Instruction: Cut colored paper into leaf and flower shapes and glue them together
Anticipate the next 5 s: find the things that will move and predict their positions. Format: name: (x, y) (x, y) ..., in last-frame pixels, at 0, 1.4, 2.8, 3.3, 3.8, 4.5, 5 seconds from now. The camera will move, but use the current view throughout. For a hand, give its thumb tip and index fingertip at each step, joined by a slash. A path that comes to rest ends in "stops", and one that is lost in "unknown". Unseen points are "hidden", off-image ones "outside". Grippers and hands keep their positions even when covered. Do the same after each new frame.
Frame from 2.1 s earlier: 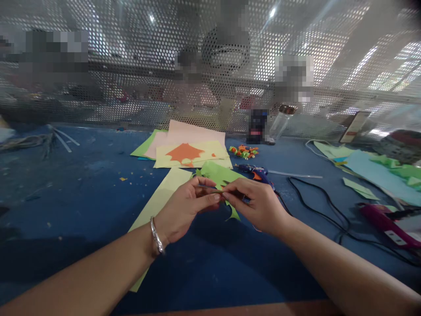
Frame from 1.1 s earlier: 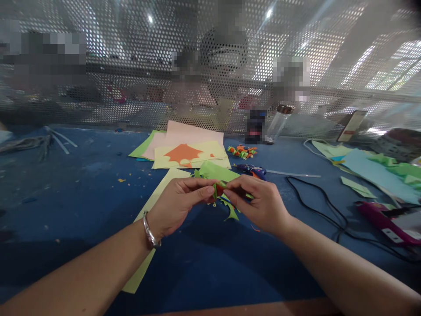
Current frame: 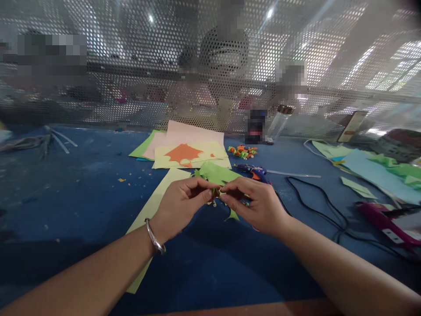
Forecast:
small green and orange paper flower: (216, 191) (216, 192) (218, 193) (219, 194) (220, 196) (218, 198) (217, 214)
left hand: (218, 192)/(220, 188) (218, 194)/(220, 189) (219, 197)/(218, 190) (219, 199)/(219, 193) (219, 201)/(222, 190) (221, 200)/(217, 200) (220, 211)/(215, 209)
right hand: (223, 198)/(221, 195) (224, 198)/(221, 196) (223, 201)/(220, 196) (225, 200)/(221, 198) (228, 198)/(223, 197) (229, 203)/(221, 202) (226, 216)/(213, 210)

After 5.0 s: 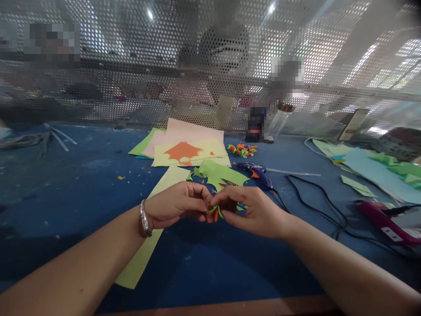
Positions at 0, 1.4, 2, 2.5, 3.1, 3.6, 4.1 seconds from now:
small green and orange paper flower: (215, 212) (221, 193) stops
left hand: (218, 209)/(213, 207) (212, 199)/(220, 196) stops
right hand: (224, 213)/(212, 207) (227, 200)/(221, 194) stops

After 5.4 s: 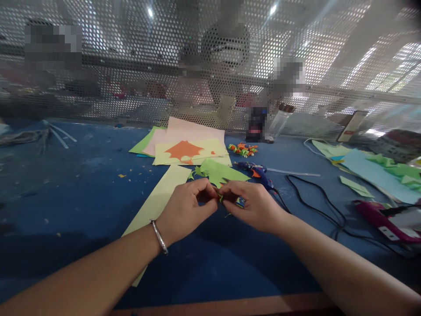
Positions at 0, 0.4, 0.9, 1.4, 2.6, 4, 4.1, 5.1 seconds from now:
small green and orange paper flower: (220, 197) (220, 196) (220, 196) (218, 198) (218, 199) (206, 179) (202, 176) (204, 176)
blue hot glue gun: (257, 170) (257, 170) (257, 170) (257, 170) (257, 170) (258, 170) (258, 170) (281, 138)
left hand: (214, 201)/(216, 202) (215, 202)/(217, 202) (213, 202)/(218, 201) (213, 201)/(215, 204) (212, 205)/(214, 209) (207, 183)/(203, 183) (205, 179)/(199, 180) (208, 178)/(200, 177)
right hand: (228, 202)/(220, 201) (226, 203)/(221, 201) (227, 201)/(222, 202) (228, 200)/(225, 205) (228, 203)/(227, 210) (260, 179)/(265, 176) (259, 177)/(266, 178) (281, 148)/(273, 152)

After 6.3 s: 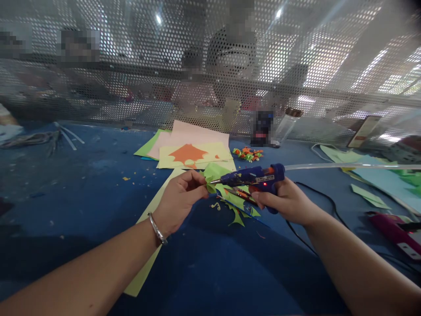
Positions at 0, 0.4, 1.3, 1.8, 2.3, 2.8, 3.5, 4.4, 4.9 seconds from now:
small green and orange paper flower: (210, 185) (211, 186) (211, 186) (208, 182) (210, 180) (211, 180) (211, 182) (221, 193) (223, 195)
blue hot glue gun: (259, 179) (259, 179) (259, 178) (263, 172) (268, 171) (262, 176) stops
small pale yellow paper curl: (216, 206) (216, 206) (216, 206) (216, 206) (216, 206) (216, 206) (215, 208) (228, 192) (228, 193)
left hand: (212, 190)/(206, 185) (213, 190)/(206, 186) (213, 191)/(207, 186) (211, 185)/(203, 184) (211, 183)/(205, 182) (211, 183)/(207, 184) (212, 184)/(208, 183) (221, 197)/(218, 196) (221, 199)/(220, 199)
right hand: (249, 196)/(259, 202) (249, 195)/(249, 197) (250, 194)/(260, 202) (252, 188)/(267, 204) (260, 173)/(265, 185) (264, 173)/(274, 178) (220, 208)/(222, 208) (235, 197)/(231, 197) (234, 199)/(230, 199)

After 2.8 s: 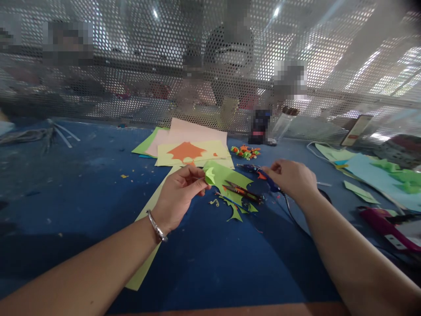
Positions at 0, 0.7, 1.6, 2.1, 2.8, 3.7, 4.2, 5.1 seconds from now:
small green and orange paper flower: (210, 176) (210, 178) (220, 189) stops
small pale yellow paper curl: (214, 203) (214, 204) (228, 187) stops
left hand: (211, 179)/(206, 180) (211, 180)/(207, 179) (220, 193)/(217, 192) (220, 195)/(219, 194) (214, 191)/(215, 190) (211, 191)/(217, 192) (213, 192)/(216, 192) (217, 193)/(217, 192)
right hand: (262, 170)/(271, 175) (218, 204)/(221, 204) (234, 192)/(229, 192) (233, 194)/(229, 194) (229, 194)/(225, 186) (226, 193)/(228, 188) stops

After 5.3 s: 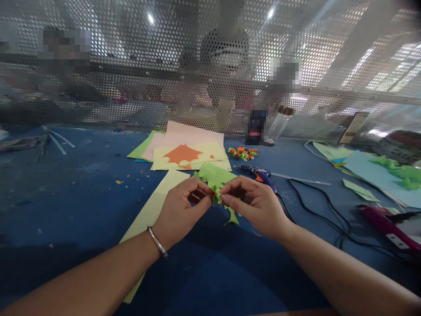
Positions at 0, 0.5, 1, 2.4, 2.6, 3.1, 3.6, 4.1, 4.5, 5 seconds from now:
small green and orange paper flower: (216, 194) (216, 194) (216, 192) hidden (246, 152) hidden hidden hidden hidden hidden
orange paper disc: hidden hidden hidden hidden hidden (190, 197) (194, 196) (209, 200) (215, 205) (219, 220)
left hand: (210, 197)/(212, 196) (209, 198)/(211, 198) (210, 195)/(209, 194) (202, 195)/(197, 194) (196, 190)/(192, 189) (189, 185)/(191, 182) (198, 198)/(200, 195) (209, 205)/(207, 196) (217, 206)/(211, 200) (207, 193)/(207, 191)

